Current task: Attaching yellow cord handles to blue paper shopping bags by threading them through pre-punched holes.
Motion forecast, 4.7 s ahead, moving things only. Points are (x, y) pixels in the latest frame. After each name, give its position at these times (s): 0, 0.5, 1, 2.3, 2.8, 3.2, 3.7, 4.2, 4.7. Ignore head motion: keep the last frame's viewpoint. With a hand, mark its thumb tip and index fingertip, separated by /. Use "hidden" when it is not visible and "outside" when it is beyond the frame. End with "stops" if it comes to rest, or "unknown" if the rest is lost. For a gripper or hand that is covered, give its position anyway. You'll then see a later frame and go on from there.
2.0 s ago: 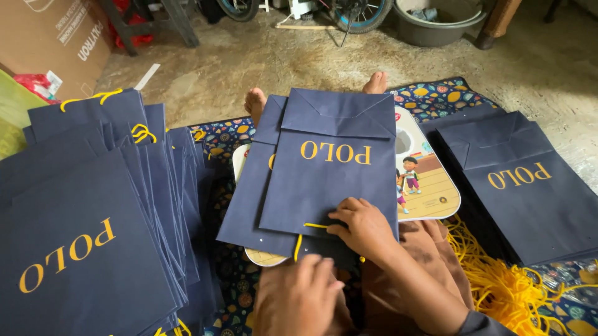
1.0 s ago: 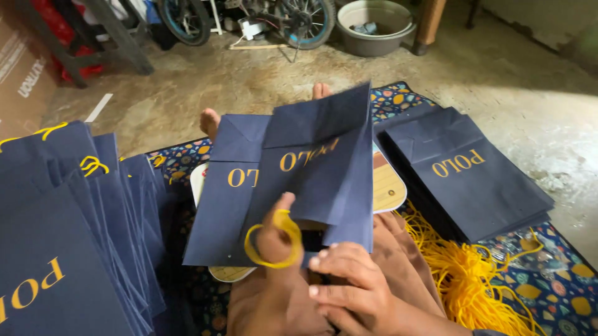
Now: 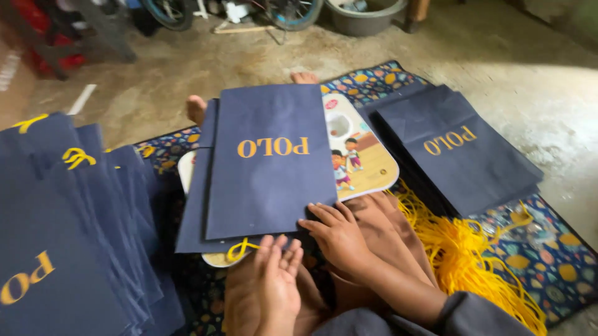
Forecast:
navy POLO paper bag: (271, 161) (283, 165) (283, 164) (267, 162) (261, 154) (256, 155) (261, 155) (265, 158) (270, 153)
yellow cord: hidden hidden hidden hidden (297, 205) (289, 205) (295, 207) (316, 210) (341, 198)
left hand: (274, 251)/(271, 238) (274, 248)/(268, 233) (279, 260)/(276, 246) (253, 232)/(229, 223) (255, 233)/(233, 221) (253, 234)/(234, 222) (255, 234)/(237, 224) (254, 234)/(232, 222) (278, 231)/(267, 220)
right hand: (313, 235)/(302, 221) (408, 201)/(403, 188) (413, 205)/(413, 206) (347, 159)/(354, 164) (248, 218)/(247, 214) (245, 218)/(243, 214) (239, 221)/(239, 218) (257, 220)/(250, 212) (305, 220)/(302, 218)

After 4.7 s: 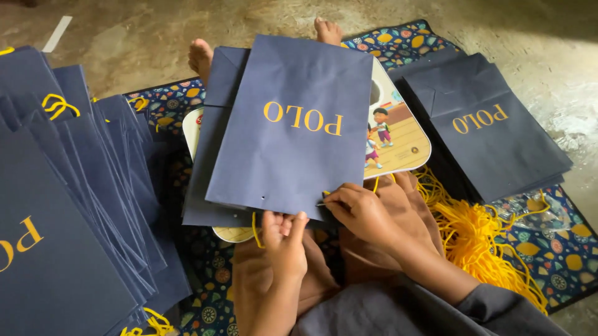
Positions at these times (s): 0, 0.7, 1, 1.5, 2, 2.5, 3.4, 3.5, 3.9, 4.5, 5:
yellow cord: (376, 185) (378, 189) (381, 189) (381, 193) (383, 191) (407, 189) (363, 168) (352, 174) (372, 180) (358, 185) (355, 192)
left hand: (302, 216)/(289, 203) (311, 220)/(286, 197) (312, 221)/(287, 198) (322, 227)/(301, 201) (316, 229)/(282, 202) (304, 220)/(264, 198) (265, 209)/(268, 211) (265, 211)/(267, 207) (272, 211)/(265, 199) (270, 216)/(272, 201) (277, 219)/(272, 205)
right hand: (332, 206)/(329, 203) (328, 215)/(328, 211) (325, 213)/(325, 211) (326, 215)/(328, 213) (325, 215)/(325, 215) (421, 153)/(423, 151) (374, 183)/(366, 178) (362, 187)/(354, 182) (306, 193)/(300, 188) (286, 194)/(282, 191) (279, 202)/(282, 198)

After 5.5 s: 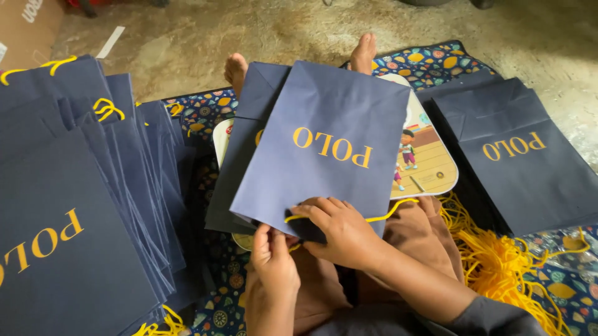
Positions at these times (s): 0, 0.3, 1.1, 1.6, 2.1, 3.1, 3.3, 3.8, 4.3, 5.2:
navy POLO paper bag: (327, 151) (331, 147) (331, 143) (330, 141) (334, 141) (333, 148) (335, 148) (337, 145) (341, 143) (337, 153)
yellow cord: (374, 219) (292, 206) (309, 212) (313, 167) (316, 166) (318, 165) (320, 166) (321, 170) (313, 189) (313, 211)
left hand: (281, 233)/(277, 218) (210, 264)/(194, 253) (323, 241)/(323, 233) (316, 235)/(317, 229) (322, 226)/(320, 226) (329, 234)/(323, 228) (326, 236)/(325, 229) (326, 236)/(323, 225) (304, 266)/(298, 245) (313, 257)/(324, 258)
right hand: (311, 243)/(294, 208) (308, 228)/(300, 201) (377, 232)/(381, 231) (345, 215)/(341, 207) (340, 214)/(335, 210) (341, 222)/(335, 216) (341, 225)/(344, 215) (341, 232)/(342, 215) (349, 227)/(352, 205) (334, 280)/(336, 278)

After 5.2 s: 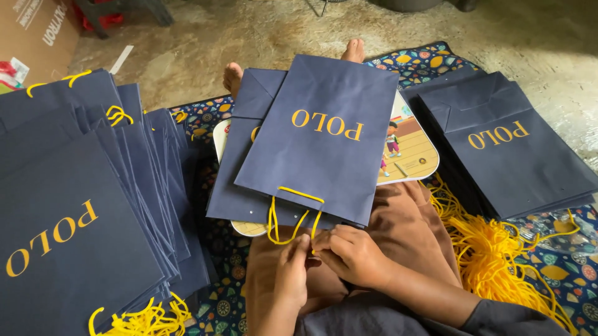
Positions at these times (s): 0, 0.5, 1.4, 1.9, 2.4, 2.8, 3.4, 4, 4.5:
left hand: (304, 239)/(315, 241) (311, 236)/(308, 228) (308, 232)/(306, 228) (307, 232)/(305, 230) (311, 244)/(297, 224) (315, 238)/(310, 236) (314, 242)/(310, 243) (304, 239)/(298, 235) (310, 244)/(296, 224)
right hand: (318, 251)/(319, 248) (315, 225)/(316, 220) (315, 227)/(310, 224) (316, 235)/(307, 226) (318, 229)/(314, 229) (320, 228)/(315, 226) (322, 226)/(317, 225) stops

